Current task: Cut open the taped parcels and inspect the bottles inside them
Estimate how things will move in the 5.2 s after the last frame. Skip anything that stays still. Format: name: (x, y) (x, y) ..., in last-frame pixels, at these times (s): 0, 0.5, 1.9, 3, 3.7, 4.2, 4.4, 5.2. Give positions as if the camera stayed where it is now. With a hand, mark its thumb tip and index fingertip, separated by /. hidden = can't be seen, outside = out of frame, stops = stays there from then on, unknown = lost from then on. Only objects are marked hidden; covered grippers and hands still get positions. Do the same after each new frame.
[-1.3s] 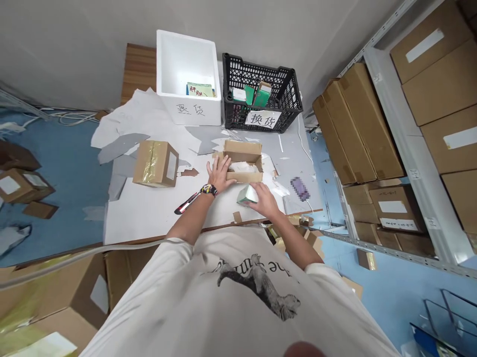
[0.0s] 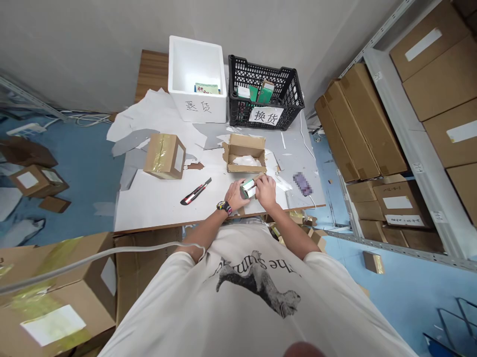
cream bottle: hidden hidden (252, 180) (240, 166) (242, 170) (265, 173) (273, 173) (252, 185)
left hand: (249, 198)/(246, 181) (246, 197)/(251, 190) (249, 198)/(245, 180) (234, 186)/(228, 169) (244, 196)/(229, 173) (244, 192)/(246, 186) (246, 190)/(250, 188) (251, 195)/(247, 178)
right hand: (258, 186)/(253, 182) (254, 190)/(252, 188) (255, 179)/(257, 164) (251, 151)/(255, 139) (257, 155)/(255, 149) (268, 168)/(279, 152) (278, 169)/(290, 155) (251, 190)/(251, 175)

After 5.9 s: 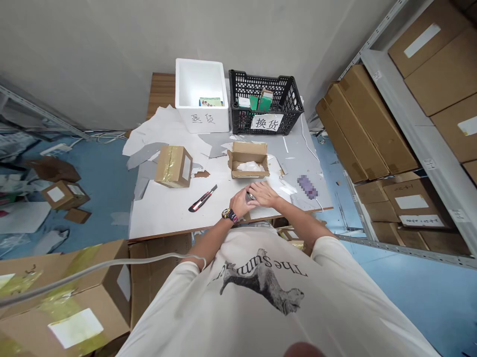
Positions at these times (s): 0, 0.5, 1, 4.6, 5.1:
open cardboard box with white padding: (249, 161) (249, 161) (249, 161) (263, 181) (316, 204)
green product box: (250, 198) (255, 194) (258, 199) (276, 102) (276, 102)
left hand: (253, 203)/(252, 187) (255, 205)/(250, 187) (257, 208)/(253, 199) (253, 179)/(253, 178) (310, 197)/(308, 193)
right hand: (245, 202)/(248, 193) (259, 199)/(266, 187) (260, 208)/(258, 185) (271, 197)/(276, 182) (321, 229)/(329, 216)

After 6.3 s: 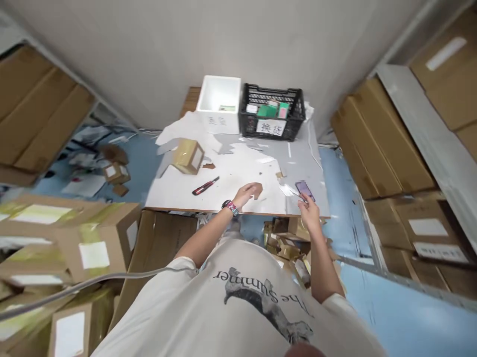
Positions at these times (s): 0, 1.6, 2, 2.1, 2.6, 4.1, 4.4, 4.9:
small taped parcel with white label: (188, 157) (243, 183) (244, 188) (248, 188) (237, 188) (242, 189) (243, 185) (242, 183)
left hand: (258, 187)/(258, 184) (220, 173)/(227, 182) (225, 177)/(230, 178) (233, 182)/(240, 181) (214, 178)/(222, 186) (220, 178)/(225, 181) (219, 179)/(222, 179) (206, 171)/(210, 176)
right hand: (298, 201)/(299, 192) (259, 175)/(256, 174) (261, 180)/(257, 182) (268, 177)/(259, 185) (245, 182)/(247, 176) (255, 181)/(256, 182) (254, 181)/(257, 179) (253, 172)/(254, 170)

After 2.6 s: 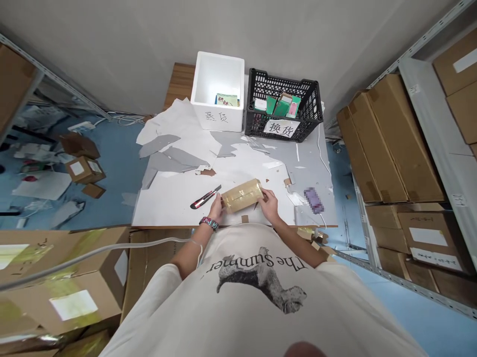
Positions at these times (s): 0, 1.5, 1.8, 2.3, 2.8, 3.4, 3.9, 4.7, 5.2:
small taped parcel with white label: (241, 195) (248, 196) (248, 191) (248, 191) (248, 190) (246, 191) (250, 192) stops
red and black utility knife: (205, 197) (205, 197) (205, 197) (208, 192) (251, 191) (263, 192) (272, 193) (275, 195) (285, 189)
left hand: (218, 189)/(227, 197) (227, 191)/(230, 191) (225, 190)/(226, 188) (210, 183)/(213, 186) (234, 197)/(226, 181) (235, 201)/(232, 180) (236, 201)/(232, 181) (236, 200)/(232, 181) (245, 192)/(249, 178)
right hand: (257, 197)/(257, 188) (268, 194)/(265, 192) (265, 192)/(265, 188) (266, 185)/(265, 180) (249, 196)/(250, 196) (245, 194)/(244, 193) (279, 195)/(275, 195) (277, 198)/(277, 195) (287, 193)/(286, 191)

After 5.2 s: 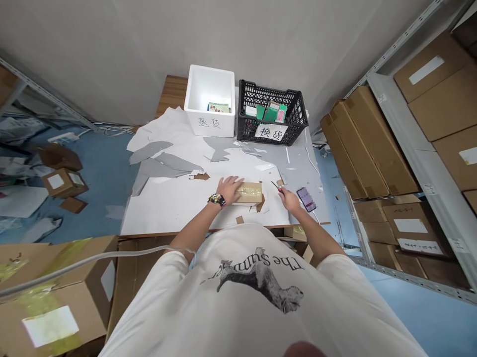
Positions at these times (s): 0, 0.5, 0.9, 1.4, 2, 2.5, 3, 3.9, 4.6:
red and black utility knife: (279, 188) (271, 199) (265, 195) (269, 193) (276, 197) (274, 198) (271, 195) (280, 192) (210, 194)
left hand: (240, 194)/(243, 180) (253, 191)/(256, 184) (253, 190)/(256, 184) (253, 188)/(255, 184) (254, 204)/(257, 196) (258, 203)/(257, 194) (255, 205)/(258, 197) (257, 194)/(256, 185) (209, 197)/(210, 195)
right hand: (280, 193)/(280, 191) (273, 204)/(269, 195) (273, 201)/(268, 192) (272, 198)/(269, 188) (278, 197)/(273, 197) (276, 196)/(273, 200) (272, 196)/(272, 200) (277, 186)/(274, 190) (240, 204)/(240, 196)

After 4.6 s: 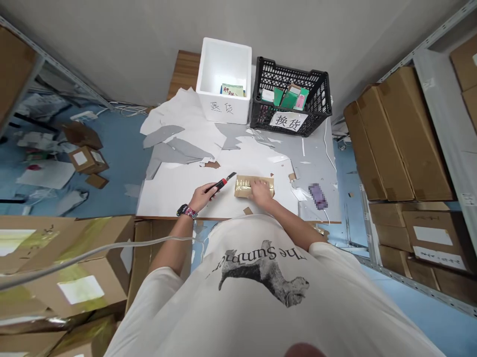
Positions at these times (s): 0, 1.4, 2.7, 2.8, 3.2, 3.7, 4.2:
red and black utility knife: (219, 184) (214, 194) (208, 180) (210, 184) (208, 188) (208, 188) (218, 180)
left hand: (219, 188)/(219, 185) (215, 200)/(216, 192) (208, 186)/(206, 180) (209, 189)/(207, 184) (239, 183)/(237, 184) (225, 194)/(222, 185) (224, 184)/(220, 184)
right hand: (249, 196)/(249, 187) (251, 187)/(247, 176) (250, 187)/(246, 182) (256, 186)/(253, 181) (271, 182)/(268, 183) (273, 189)/(267, 197) (264, 183)/(264, 179)

